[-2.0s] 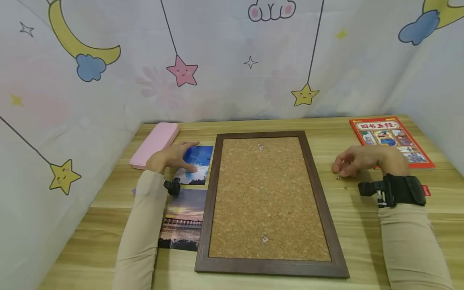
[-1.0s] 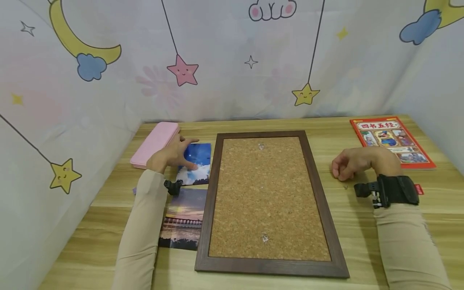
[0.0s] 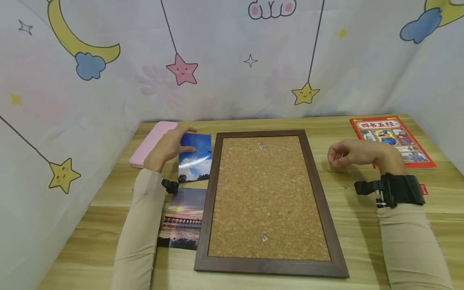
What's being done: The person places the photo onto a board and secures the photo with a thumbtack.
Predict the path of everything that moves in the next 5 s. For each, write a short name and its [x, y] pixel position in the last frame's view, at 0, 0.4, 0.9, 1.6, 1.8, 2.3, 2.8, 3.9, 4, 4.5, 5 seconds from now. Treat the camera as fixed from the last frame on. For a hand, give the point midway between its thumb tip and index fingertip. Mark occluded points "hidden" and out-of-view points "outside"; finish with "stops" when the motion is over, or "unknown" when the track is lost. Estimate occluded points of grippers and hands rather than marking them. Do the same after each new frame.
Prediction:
blue sky photo: [194, 158] [193, 153] [189, 147] [191, 145] [191, 146] [198, 147] [208, 149] [245, 153] [248, 153] [257, 156] [260, 157]
small metal thumbtack: [332, 164] [331, 158] [328, 150] [327, 149] [326, 149] [325, 148] [317, 144] [281, 128] [278, 128] [268, 126] [262, 134]
left hand: [193, 141] [190, 136] [184, 128] [181, 124] [183, 125] [187, 125] [197, 127] [236, 132] [239, 132] [244, 137] [245, 140]
right hand: [326, 164] [324, 160] [322, 150] [321, 149] [320, 149] [319, 148] [311, 142] [277, 128] [275, 127] [264, 126] [257, 133]

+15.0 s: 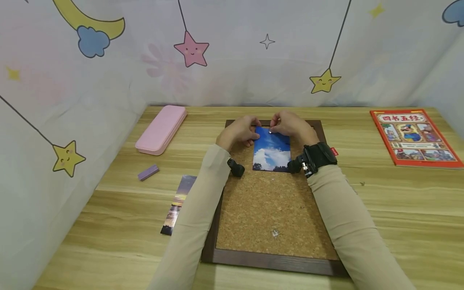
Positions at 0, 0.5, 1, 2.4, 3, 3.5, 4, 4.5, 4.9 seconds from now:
left hand: [256, 133] [257, 133] [256, 134] [240, 151] [234, 157] [233, 163] [233, 169] stops
right hand: [267, 130] [268, 130] [269, 134] [302, 160] [309, 167] [309, 170] [308, 178] [315, 182] [318, 181]

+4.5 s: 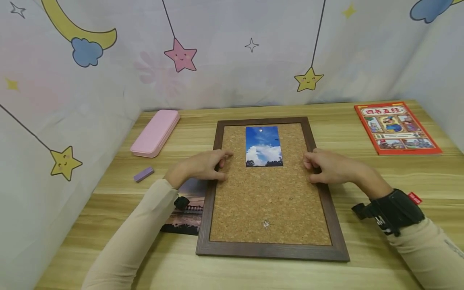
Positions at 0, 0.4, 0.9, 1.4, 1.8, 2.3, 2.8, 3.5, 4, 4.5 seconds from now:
sunset pier photo: [186, 209] [186, 209] [186, 209] [186, 209] [186, 209] [185, 202] [177, 203] [193, 195] [223, 193] [234, 195]
small metal thumbtack: [348, 173] [348, 173] [348, 173] [348, 173] [348, 173] [347, 174] [344, 174] [324, 165] [296, 156] [285, 158]
left hand: [228, 165] [227, 168] [216, 167] [194, 172] [182, 179] [181, 180] [176, 176] [193, 164] [218, 163] [225, 165]
right hand: [303, 174] [305, 173] [322, 170] [337, 166] [339, 172] [340, 173] [337, 174] [319, 165] [292, 156] [280, 158]

